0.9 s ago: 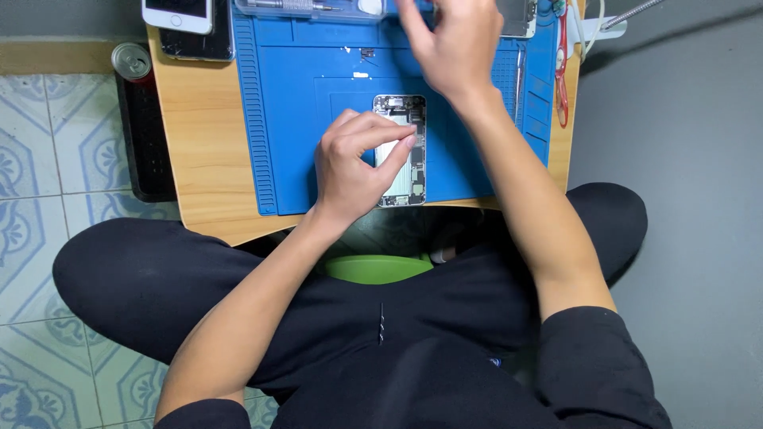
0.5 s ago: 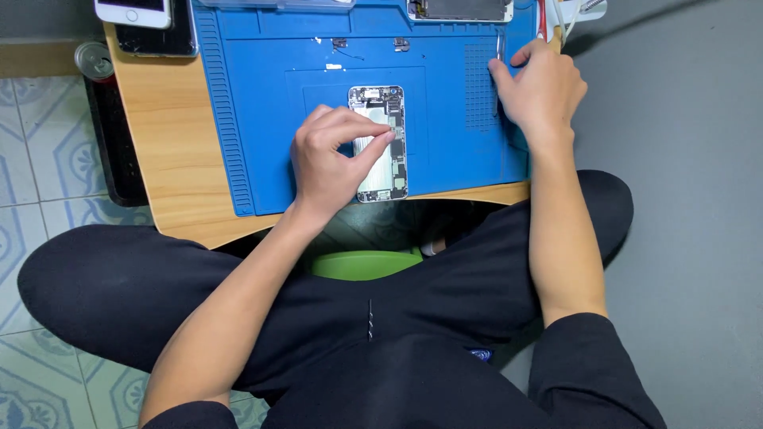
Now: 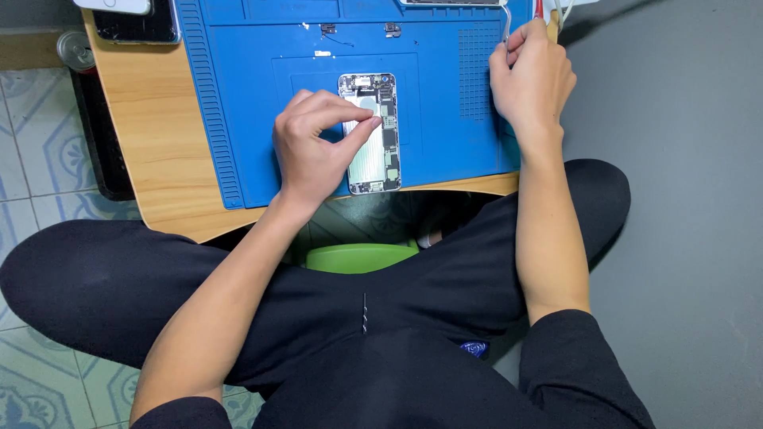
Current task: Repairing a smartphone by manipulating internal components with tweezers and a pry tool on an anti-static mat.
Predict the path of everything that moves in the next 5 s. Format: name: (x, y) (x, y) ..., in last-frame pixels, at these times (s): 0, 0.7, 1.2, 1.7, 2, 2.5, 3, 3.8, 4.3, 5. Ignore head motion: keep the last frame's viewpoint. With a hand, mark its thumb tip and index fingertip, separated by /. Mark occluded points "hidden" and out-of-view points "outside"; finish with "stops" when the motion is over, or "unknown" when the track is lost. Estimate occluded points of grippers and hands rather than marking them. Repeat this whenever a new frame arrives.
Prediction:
curved metal tweezers: (505, 39) (471, 69) (440, 85) (434, 88) (434, 85) (411, 45) (404, 39) (492, 69) (486, 81) (488, 87)
left hand: (377, 115)/(371, 118) (380, 111)/(369, 114) (381, 117)/(372, 118) (380, 117)/(372, 120) (380, 116)/(367, 114) (377, 141)/(370, 123) (388, 159)/(378, 141) (380, 193)/(394, 160) (384, 198)/(393, 154) (378, 197)/(388, 162)
right hand: (505, 46)/(509, 50) (444, 81)/(432, 75) (407, 99)/(408, 96) (398, 101)/(400, 101) (401, 94)/(401, 97) (389, 41)/(387, 36) (381, 38)/(381, 33) (489, 62)/(487, 41) (478, 94)/(481, 72) (418, 184)/(422, 179)

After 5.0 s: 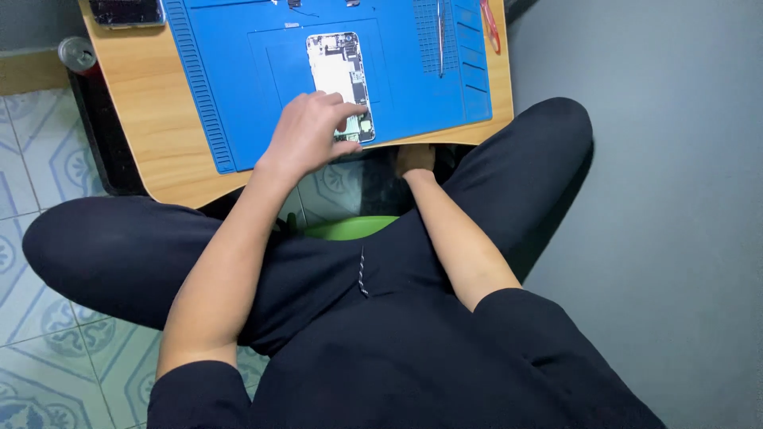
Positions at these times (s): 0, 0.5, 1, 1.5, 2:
left hand: (355, 149)/(360, 114) (357, 147)/(360, 115) (235, 97)/(264, 138) outside/(61, 57) outside/(6, 54)
right hand: (399, 153)/(403, 149) (396, 156)/(407, 157) (516, 146)/(493, 136) (610, 59)/(594, 52) (573, 51)/(555, 49)

